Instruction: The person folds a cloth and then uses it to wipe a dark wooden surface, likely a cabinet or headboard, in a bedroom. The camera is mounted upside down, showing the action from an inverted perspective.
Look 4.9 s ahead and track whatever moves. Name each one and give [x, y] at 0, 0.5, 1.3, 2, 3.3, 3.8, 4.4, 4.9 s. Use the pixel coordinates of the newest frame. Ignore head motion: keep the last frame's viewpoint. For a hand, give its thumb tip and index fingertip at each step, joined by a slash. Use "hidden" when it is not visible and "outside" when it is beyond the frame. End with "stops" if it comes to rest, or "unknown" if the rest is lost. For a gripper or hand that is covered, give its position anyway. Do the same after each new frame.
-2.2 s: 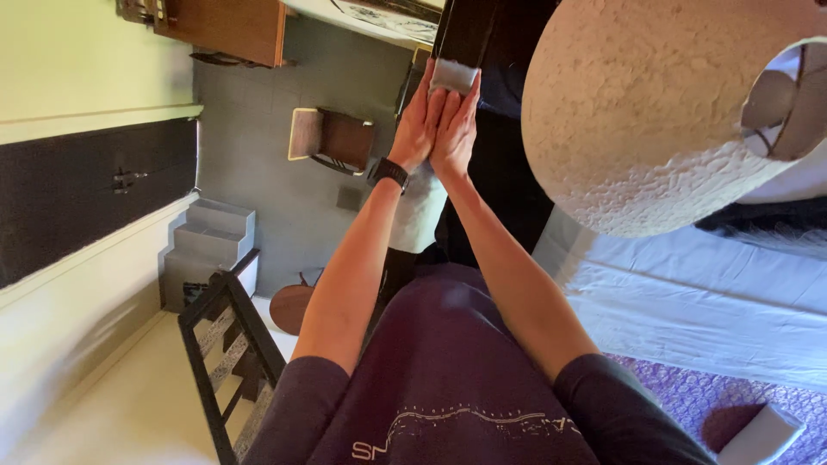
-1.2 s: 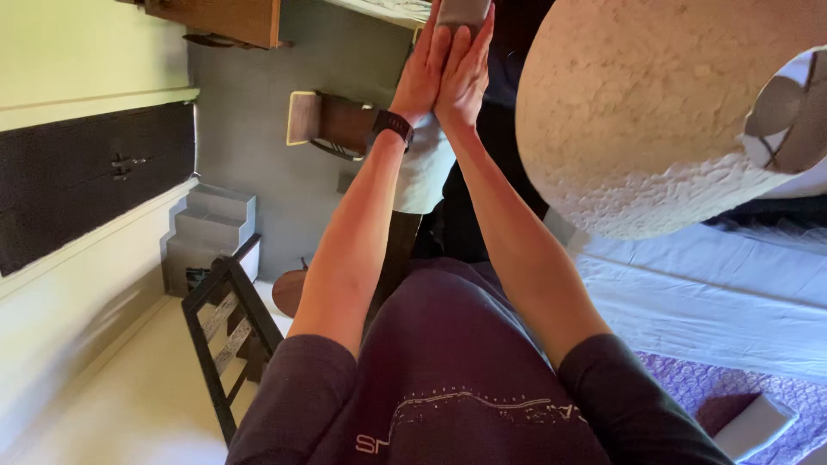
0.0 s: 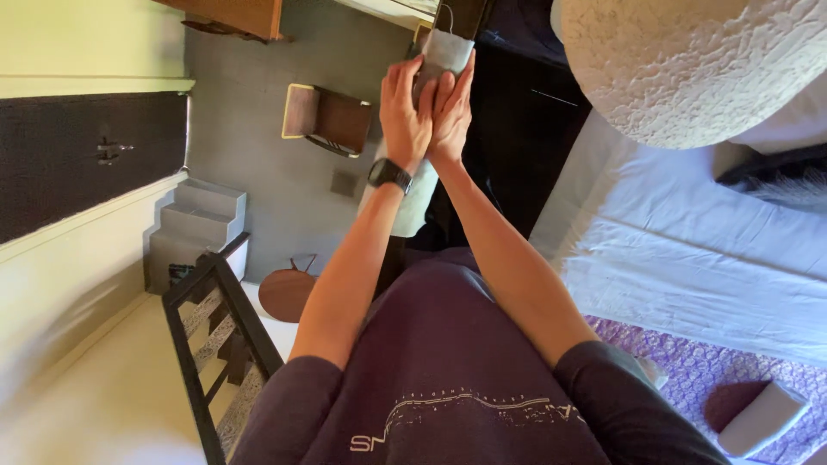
light grey-green cloth: [423, 173] [419, 168] [438, 97] [444, 84] [405, 201] [410, 180] [432, 113] [438, 100]
left hand: [428, 79]/[423, 62] [438, 82]/[424, 47] outside outside [417, 118]/[412, 86] [421, 100]/[438, 74] [457, 17]/outside outside
right hand: [447, 76]/[473, 51] [451, 73]/[476, 50] outside outside [435, 112]/[463, 88] [441, 91]/[470, 68] [471, 9]/outside outside

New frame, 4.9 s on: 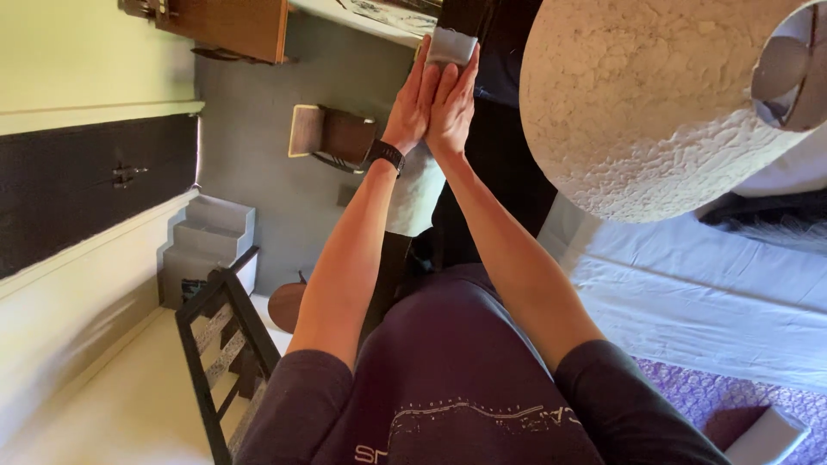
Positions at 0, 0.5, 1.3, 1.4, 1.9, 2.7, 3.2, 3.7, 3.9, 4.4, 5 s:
light grey-green cloth: [421, 160] [407, 205] [385, 276] [383, 279] [383, 279] [399, 222] [406, 203] [406, 214] [401, 227] [386, 277] [384, 276]
left hand: [432, 70]/[426, 37] [415, 128]/[409, 94] [391, 212]/[386, 181] [390, 217]/[385, 185] [389, 218]/[387, 186] [408, 142]/[406, 111] [409, 118]/[406, 88] [413, 130]/[405, 96] [406, 152]/[401, 117] [389, 211]/[385, 178] [391, 213]/[389, 177]
right hand: [454, 67]/[477, 44] [435, 121]/[459, 97] [406, 209]/[430, 186] [404, 213]/[429, 190] [403, 212]/[429, 189] [425, 146]/[451, 122] [429, 120]/[453, 95] [429, 130]/[452, 103] [425, 150]/[450, 120] [406, 214]/[429, 185] [407, 214]/[431, 187]

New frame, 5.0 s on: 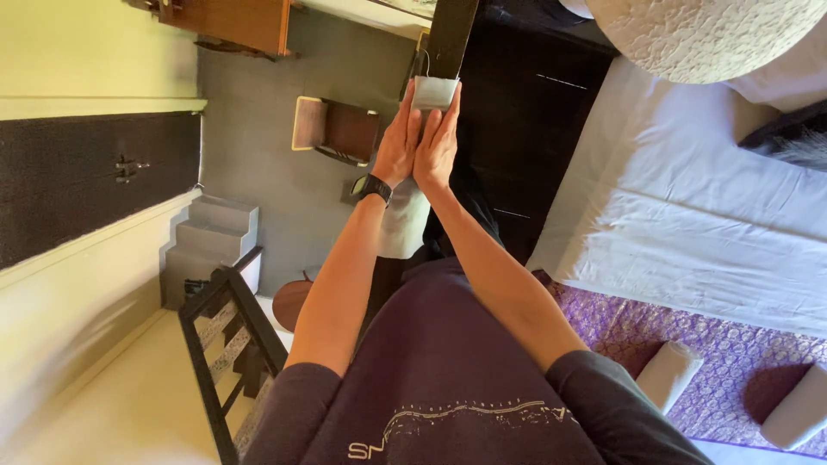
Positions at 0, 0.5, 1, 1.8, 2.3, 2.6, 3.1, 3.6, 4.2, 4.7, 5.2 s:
light grey-green cloth: [408, 192] [418, 146] [434, 87] [425, 128] [408, 187] [401, 218] [403, 233] [408, 198] [420, 153] [413, 176] [395, 237]
left hand: [417, 114]/[413, 81] [430, 56]/[426, 25] outside [438, 37]/[428, 6] [417, 107]/[412, 77] [411, 144]/[403, 113] [403, 154]/[398, 136] [408, 112]/[406, 86] [425, 57]/[420, 29] [418, 90]/[415, 67] [399, 165]/[396, 136]
right hand: [435, 112]/[459, 86] [452, 55]/[476, 30] outside [455, 25]/outside [434, 103]/[458, 77] [425, 143]/[448, 116] [417, 151]/[443, 127] [430, 113]/[453, 93] [449, 62]/[470, 40] [437, 85]/[467, 56] [417, 167]/[441, 138]

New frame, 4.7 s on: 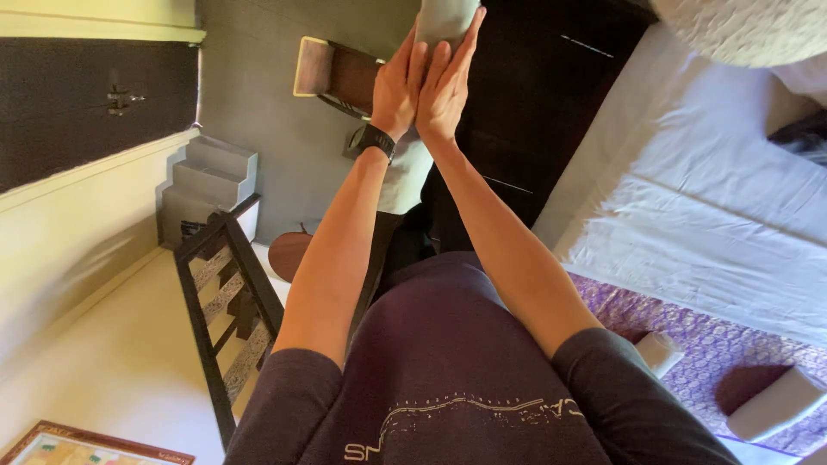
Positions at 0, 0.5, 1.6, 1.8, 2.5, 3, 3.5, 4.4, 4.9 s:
light grey-green cloth: [410, 147] [386, 211] [396, 186] [405, 159] [420, 104] [400, 165] [382, 220] [387, 203] [412, 124]
left hand: [423, 48]/[423, 19] [396, 132]/[396, 99] [405, 104]/[409, 72] [417, 66]/[418, 33] outside [412, 75]/[412, 43] [394, 145]/[394, 106] [411, 125]/[397, 86] [437, 21]/outside
right hand: [445, 45]/[483, 12] [415, 138]/[445, 107] [427, 103]/[459, 78] [438, 66]/[473, 39] outside [433, 75]/[466, 46] [412, 153]/[435, 125] [411, 128]/[447, 104] [443, 30]/[487, 0]

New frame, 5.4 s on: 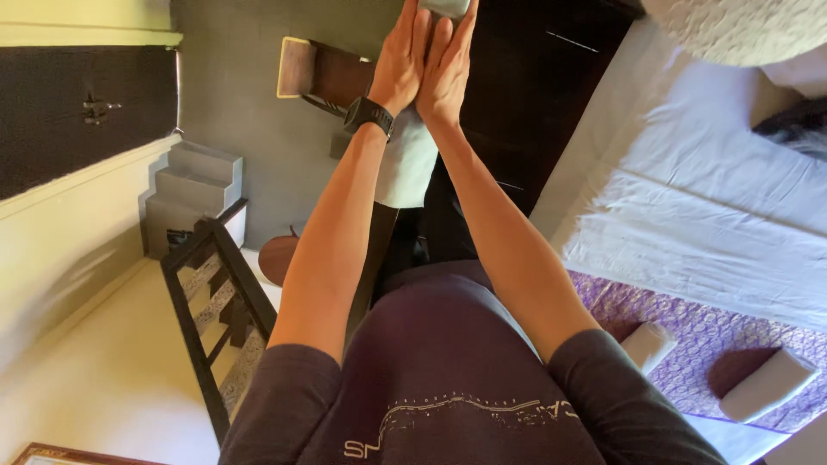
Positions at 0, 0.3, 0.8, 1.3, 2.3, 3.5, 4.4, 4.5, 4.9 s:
light grey-green cloth: [411, 127] [401, 169] [379, 241] [368, 277] [393, 189] [387, 218] [362, 296] [361, 299] [362, 291]
left hand: [431, 28]/outside [408, 72]/[417, 39] [388, 165]/[383, 128] [376, 204]/[375, 173] [410, 103]/[397, 65] [399, 135]/[389, 98] [372, 228]/[362, 199] [369, 235]/[363, 203] [369, 229]/[363, 195]
right hand: [448, 25]/outside [430, 79]/[461, 45] [400, 171]/[431, 140] [382, 223]/[412, 192] [413, 108]/[452, 81] [405, 143]/[436, 114] [372, 247]/[402, 219] [374, 247]/[402, 220] [377, 228]/[408, 207]

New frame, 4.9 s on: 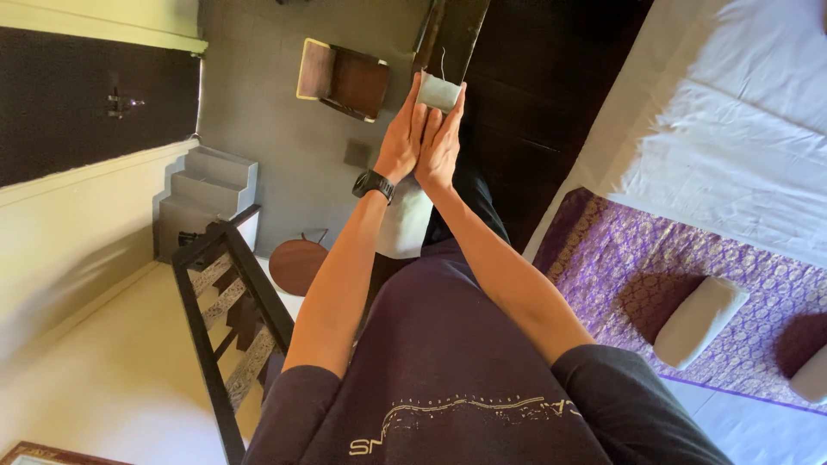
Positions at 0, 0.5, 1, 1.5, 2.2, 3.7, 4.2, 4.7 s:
light grey-green cloth: [410, 191] [431, 123] [457, 41] [447, 76] [410, 196] [440, 101] [445, 88] [412, 179]
left hand: [424, 107]/[417, 74] [448, 29]/outside outside outside [417, 113]/[414, 82] outside outside [419, 93]/[418, 65]
right hand: [431, 113]/[467, 87] [454, 30]/[496, 1] outside outside [432, 114]/[465, 86] outside outside [441, 91]/[470, 63]

